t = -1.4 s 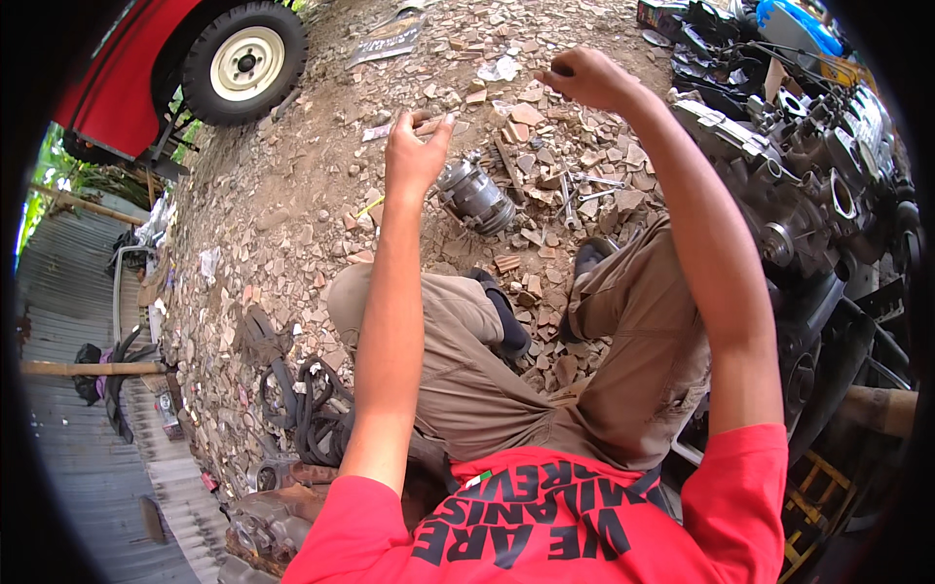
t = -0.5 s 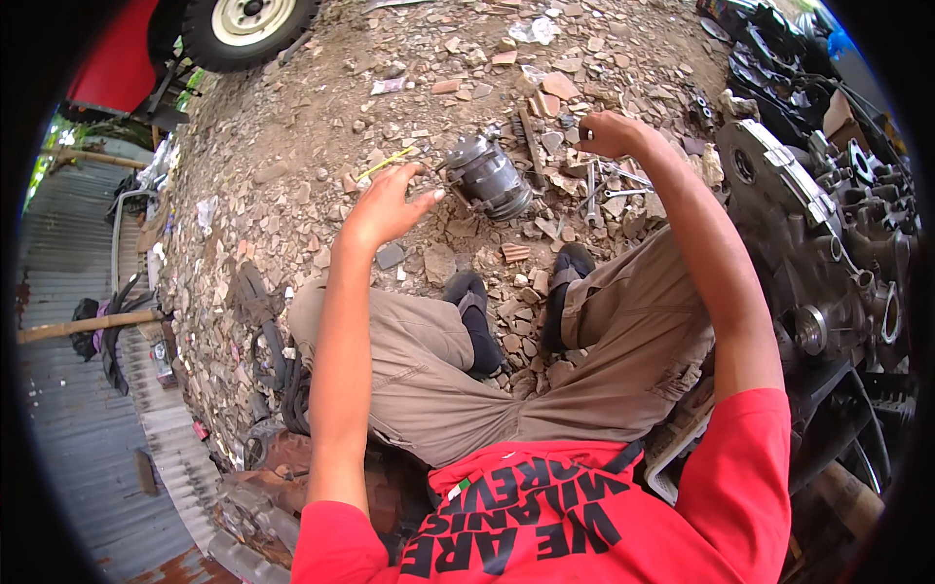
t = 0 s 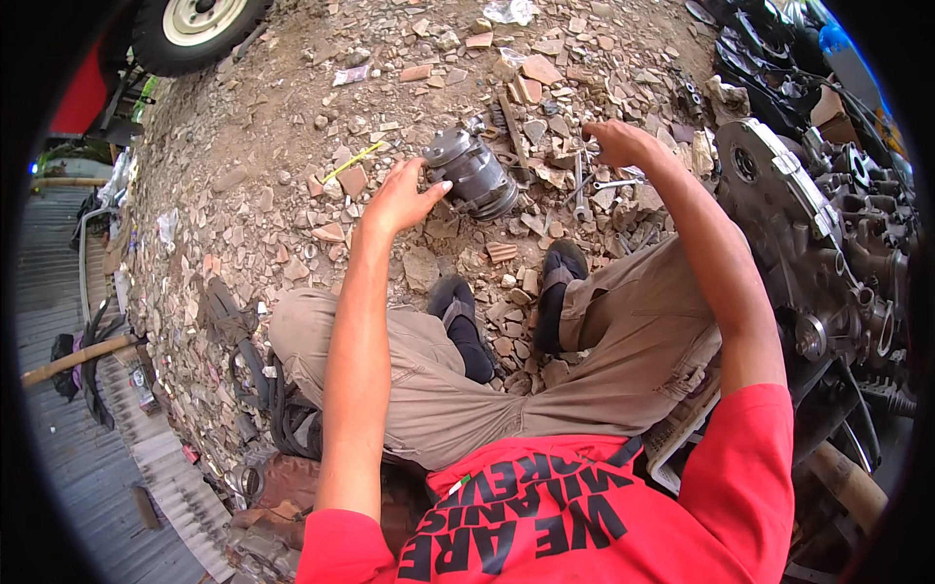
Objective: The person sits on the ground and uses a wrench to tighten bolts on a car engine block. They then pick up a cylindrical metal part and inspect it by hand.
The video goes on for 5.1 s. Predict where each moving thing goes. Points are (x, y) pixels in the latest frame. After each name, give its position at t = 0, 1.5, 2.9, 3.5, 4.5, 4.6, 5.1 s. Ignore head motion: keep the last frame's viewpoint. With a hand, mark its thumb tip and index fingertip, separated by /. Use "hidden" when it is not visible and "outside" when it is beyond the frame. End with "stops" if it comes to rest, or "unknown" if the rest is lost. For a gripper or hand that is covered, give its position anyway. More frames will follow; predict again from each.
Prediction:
left hand: (450, 186)/(421, 159) (431, 116)/(411, 108) (526, 136)/(515, 111) (506, 163)/(501, 133) (474, 187)/(445, 142) (480, 182)/(449, 139) (484, 176)/(450, 136)
right hand: (599, 158)/(590, 139) (605, 185)/(601, 196) (615, 159)/(616, 167) (664, 109)/(676, 111) (524, 151)/(520, 142) (523, 149)/(510, 134) (489, 150)/(494, 138)

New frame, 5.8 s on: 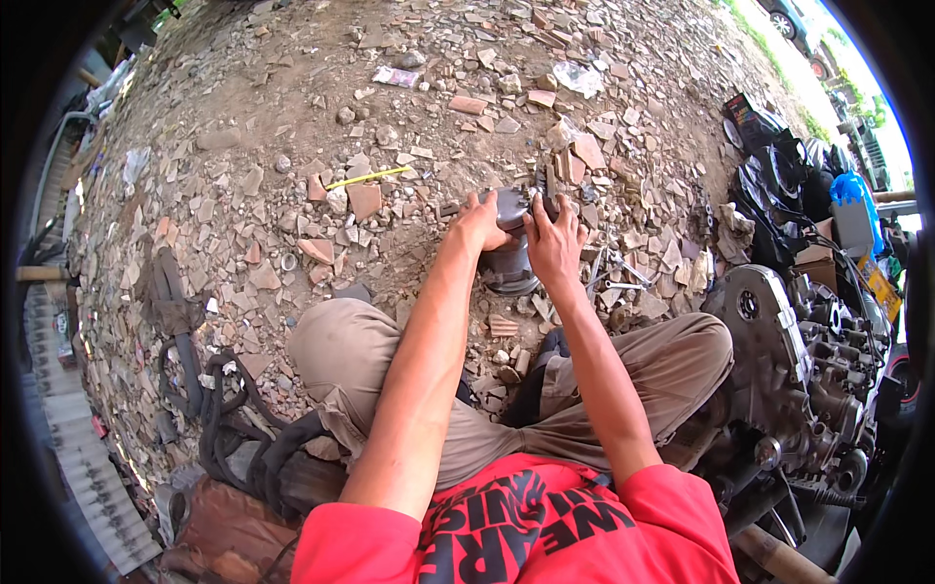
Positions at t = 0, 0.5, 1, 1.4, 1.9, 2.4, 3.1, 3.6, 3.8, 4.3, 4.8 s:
left hand: (516, 249)/(487, 191) (511, 246)/(482, 188) (516, 250)/(487, 191) (513, 246)/(480, 187) (506, 246)/(479, 183) (498, 247)/(475, 189) (508, 247)/(490, 175) (527, 198)/(504, 177) (534, 199)/(508, 178) (529, 199)/(515, 180) (517, 199)/(503, 192)
right hand: (529, 220)/(537, 199) (557, 216)/(557, 201) (532, 203)/(541, 191) (565, 221)/(565, 211) (555, 227)/(549, 217) (556, 239)/(546, 236) (588, 240)/(583, 231) (469, 274)/(507, 242) (484, 256)/(534, 237) (475, 273)/(532, 246) (533, 241)/(544, 228)

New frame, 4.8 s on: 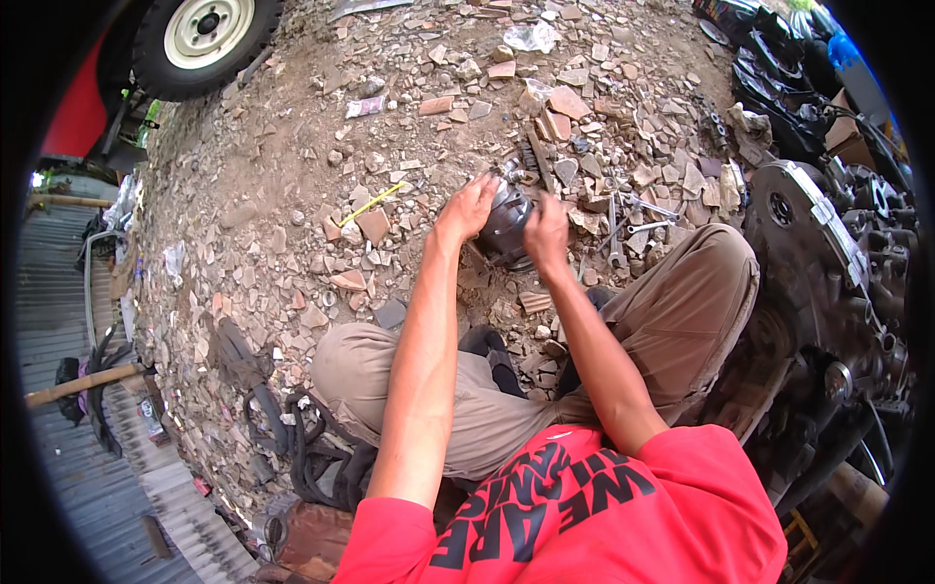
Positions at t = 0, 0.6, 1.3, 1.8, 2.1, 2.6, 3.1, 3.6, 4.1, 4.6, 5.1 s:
grey cylindrical metal compressor: (505, 229) (502, 220) (506, 232) (523, 252) (519, 262) (523, 267) stops
small dark piece of sandpaper: hidden (519, 112) (492, 166) (548, 223) (538, 238) (553, 266) (565, 199) (558, 245) (556, 229) (566, 239) (561, 236)
left hand: (495, 178)/(488, 175) (442, 184)/(441, 201) (462, 191)/(442, 200) (463, 210)/(469, 219) (451, 225)/(464, 240) (470, 195)/(489, 214) (492, 216)/(465, 216) (483, 212)/(468, 213) stops
right hand: (534, 210)/(543, 194) (522, 117)/(519, 105) (497, 167)/(497, 158) (557, 225)/(558, 209) (549, 236)/(550, 222) (561, 269)/(564, 256) (567, 201)/(560, 185) (553, 253)/(552, 234) (551, 234)/(570, 237) (558, 248)/(556, 234) (557, 242)/(565, 240)

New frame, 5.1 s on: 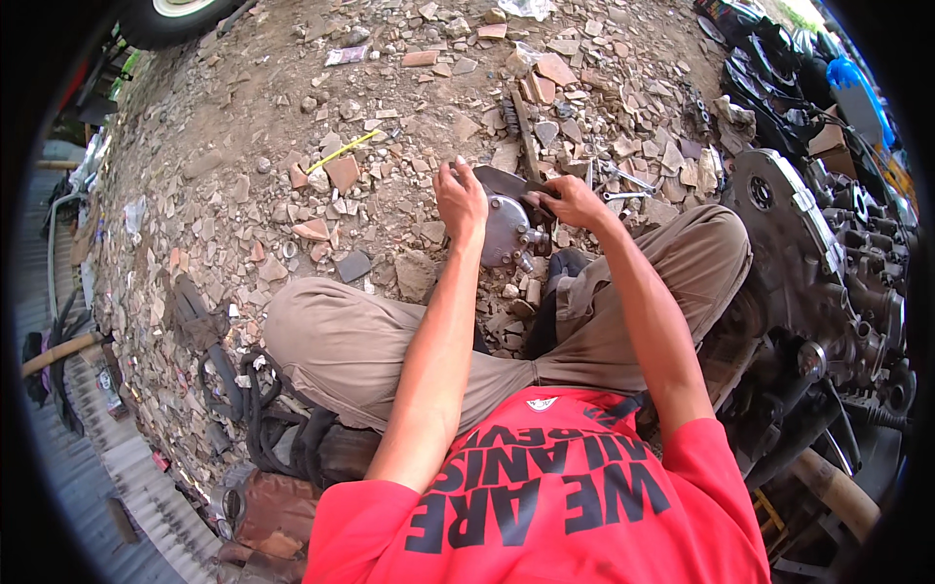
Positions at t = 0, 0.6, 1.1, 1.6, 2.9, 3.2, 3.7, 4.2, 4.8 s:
small dark piece of sandpaper: (538, 193) (576, 176) (545, 192) (542, 184) (535, 182) (586, 156) (561, 178) (558, 192) (541, 185)
right hand: (534, 198)/(542, 198) (570, 173)/(570, 167) (532, 194)/(541, 194) (531, 191)/(541, 194) (531, 191)/(539, 193) (581, 161)/(579, 159) (560, 182)/(561, 186) (545, 201)/(557, 195) (536, 199)/(539, 190)

